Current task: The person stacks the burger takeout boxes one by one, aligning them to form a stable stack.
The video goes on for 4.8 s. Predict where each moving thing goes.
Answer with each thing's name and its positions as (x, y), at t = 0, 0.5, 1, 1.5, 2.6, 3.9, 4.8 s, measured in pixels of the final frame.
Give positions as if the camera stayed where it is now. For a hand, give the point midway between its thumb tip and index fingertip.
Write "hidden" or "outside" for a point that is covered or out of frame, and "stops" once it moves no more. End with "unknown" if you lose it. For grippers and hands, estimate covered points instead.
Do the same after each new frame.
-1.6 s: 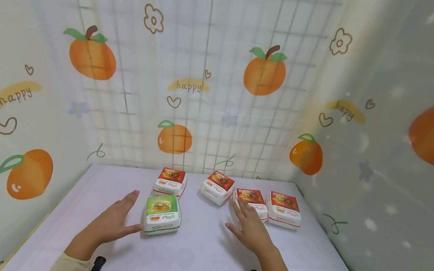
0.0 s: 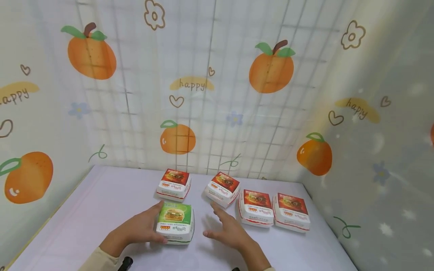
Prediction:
green and white burger box: (175, 222) (183, 221) (190, 223) (193, 223) (196, 231) stops
left hand: (182, 215) (189, 215) (196, 215) (196, 212) (180, 177) (188, 181) (185, 183)
right hand: (221, 212) (214, 214) (214, 215) (215, 215) (220, 217) (223, 218) (223, 222)

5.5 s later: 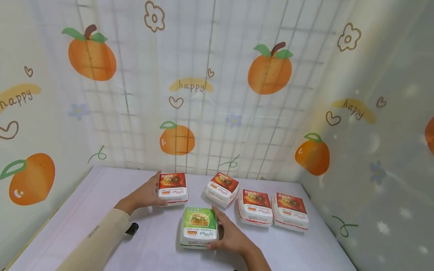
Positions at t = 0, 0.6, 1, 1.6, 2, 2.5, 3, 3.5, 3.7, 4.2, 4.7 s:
green and white burger box: (199, 227) (199, 227) (199, 227) (199, 227) (199, 227) (199, 227) (199, 227) (199, 227) (199, 227) (191, 239) (187, 222)
red and white burger box: (173, 188) (172, 186) (176, 186) (181, 195) (183, 200) (193, 207) (196, 212) (197, 213) (197, 213) (195, 210) (190, 198)
left hand: (181, 185) (180, 185) (182, 184) (188, 192) (191, 196) (198, 201) (202, 205) (204, 206) (203, 207) (200, 207) (196, 197)
right hand: (223, 220) (225, 218) (225, 217) (223, 217) (221, 216) (223, 215) (226, 212) (227, 215) (226, 217) (222, 213) (216, 201)

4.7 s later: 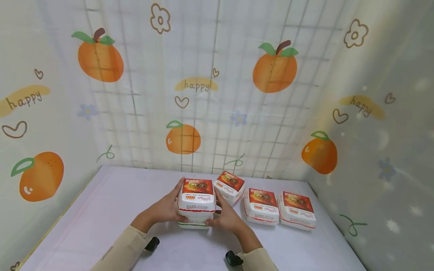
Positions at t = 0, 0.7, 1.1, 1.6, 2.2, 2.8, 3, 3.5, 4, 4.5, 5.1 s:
right hand: (222, 200) (224, 195) (223, 195) (224, 193) (225, 194) (226, 195) (232, 195) (243, 196) (247, 190) (247, 187) (245, 186)

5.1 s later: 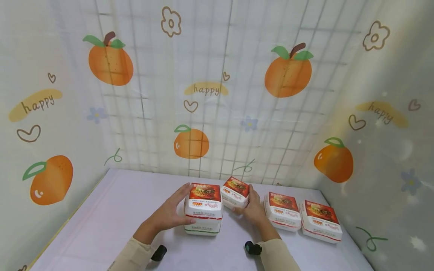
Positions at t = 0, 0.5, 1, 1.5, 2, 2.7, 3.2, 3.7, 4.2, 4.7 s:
red and white burger box: (235, 193) (237, 189) (240, 179) (243, 172) (236, 171) (219, 175) (213, 179) (208, 182) stops
left hand: (209, 198) (211, 199) (211, 199) (211, 198) (211, 197) (209, 195) (208, 193) (207, 191) stops
right hand: (254, 193) (257, 189) (262, 181) (265, 176) (259, 173) (243, 176) (238, 178) (234, 181) stops

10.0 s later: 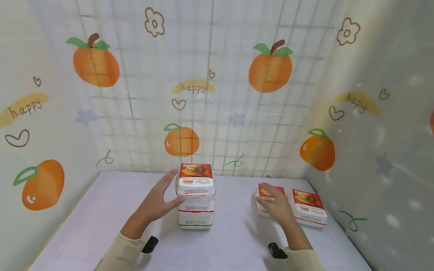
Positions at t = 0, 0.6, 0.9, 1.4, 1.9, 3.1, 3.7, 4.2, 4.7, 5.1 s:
red and white burger box: (271, 200) (268, 199) (257, 201) (254, 201) (254, 201) (253, 203) (252, 197) (254, 179) (249, 170) (241, 162)
right hand: (270, 188) (275, 194) (268, 200) (273, 199) (269, 199) (266, 200) (270, 190) (273, 177) (268, 169) (263, 161)

